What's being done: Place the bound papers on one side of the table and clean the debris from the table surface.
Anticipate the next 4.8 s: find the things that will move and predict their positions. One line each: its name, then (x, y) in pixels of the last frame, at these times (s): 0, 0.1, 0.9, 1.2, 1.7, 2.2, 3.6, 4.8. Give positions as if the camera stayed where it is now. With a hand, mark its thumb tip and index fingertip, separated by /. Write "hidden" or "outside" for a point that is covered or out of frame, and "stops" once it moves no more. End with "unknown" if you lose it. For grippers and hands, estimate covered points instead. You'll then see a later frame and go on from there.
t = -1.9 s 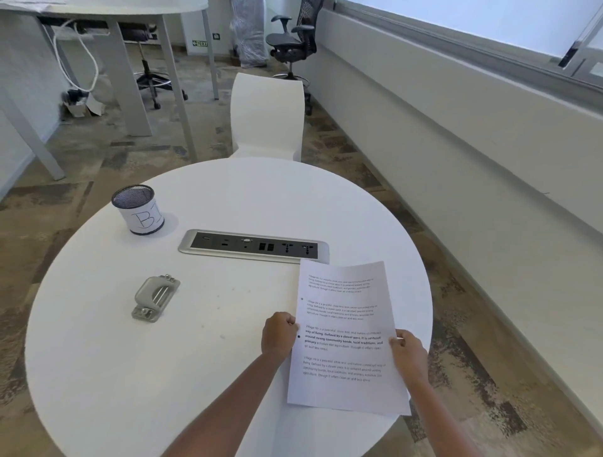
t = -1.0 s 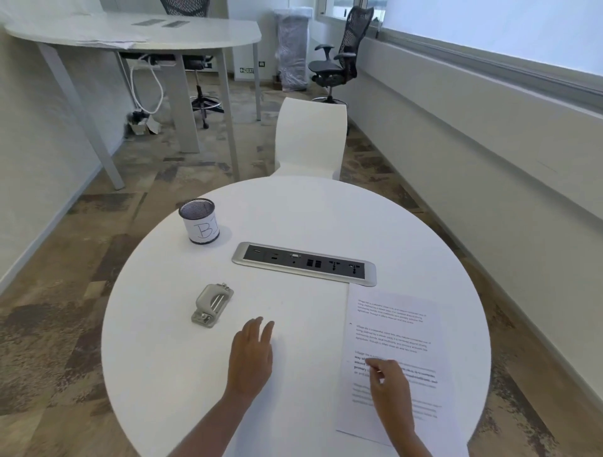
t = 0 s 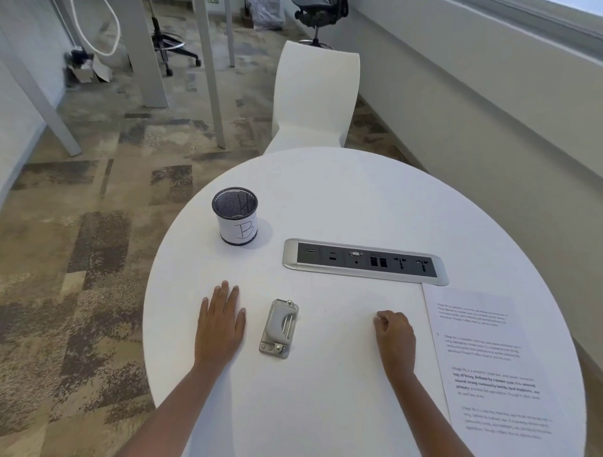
left hand: (242, 307)/(231, 304) (239, 305)/(231, 296) (239, 294)/(235, 284) stops
right hand: (382, 320)/(380, 317) (382, 319)/(380, 320) (259, 221)/(256, 223) (251, 196)/(246, 197) (340, 281)/(335, 280) (363, 332)/(347, 322) (315, 256)/(310, 259) (383, 323)/(371, 313)

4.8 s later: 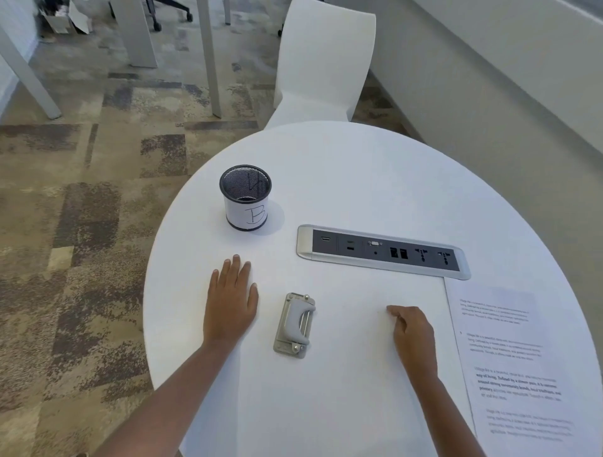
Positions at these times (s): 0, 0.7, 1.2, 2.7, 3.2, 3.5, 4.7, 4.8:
left hand: (250, 287)/(244, 274) (251, 287)/(244, 273) (250, 288)/(244, 270) (249, 289)/(244, 270) (248, 294)/(244, 273) (247, 290)/(244, 270) (260, 334)/(252, 314) (260, 333)/(252, 314)
right hand: (406, 321)/(391, 309) (372, 335)/(370, 333) (382, 347)/(378, 347) (273, 173)/(272, 187) (301, 208)/(292, 207) (360, 294)/(345, 286) (418, 412)/(407, 378) (408, 406)/(397, 374)

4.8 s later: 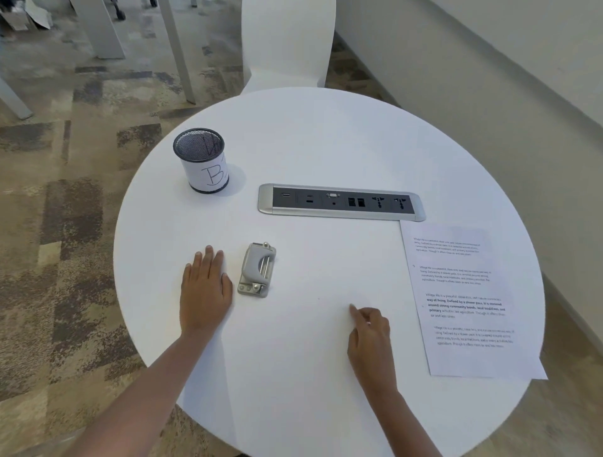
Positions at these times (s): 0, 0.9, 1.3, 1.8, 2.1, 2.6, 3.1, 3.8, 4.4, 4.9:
left hand: (222, 278)/(218, 266) (222, 279)/(218, 268) (220, 276)/(218, 266) (219, 258)/(224, 242) (217, 255)/(221, 235) (213, 249)/(221, 237) (213, 248)/(220, 238) (214, 247)/(219, 237) (213, 248)/(218, 239) (213, 253)/(218, 237)
right hand: (362, 329)/(353, 305) (350, 308)/(349, 321) (357, 313)/(341, 311) (355, 271)/(350, 275) (275, 198)/(268, 201) (215, 139)/(212, 145) (289, 209)/(284, 214) (328, 298)/(324, 302) (331, 294)/(322, 297) (352, 288)/(350, 290)

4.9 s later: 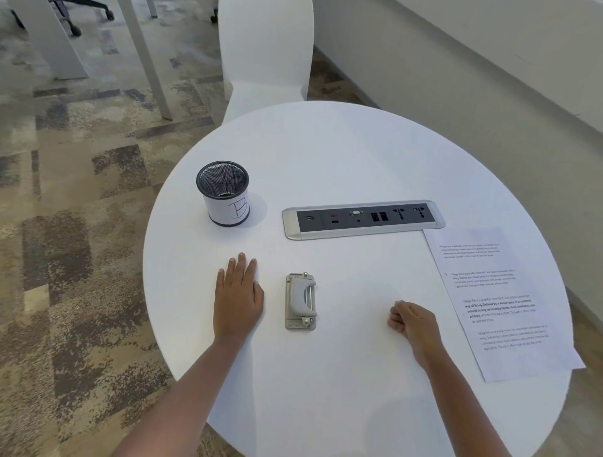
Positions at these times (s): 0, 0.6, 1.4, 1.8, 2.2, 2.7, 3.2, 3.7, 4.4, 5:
right hand: (395, 306)/(396, 310) (379, 308)/(376, 314) (385, 331)/(375, 315) (385, 310)/(381, 316) (387, 313)/(382, 316) (368, 297)/(366, 296) (277, 203)/(275, 206) (234, 177)/(234, 182) (235, 175)/(225, 180) (318, 236)/(312, 237)

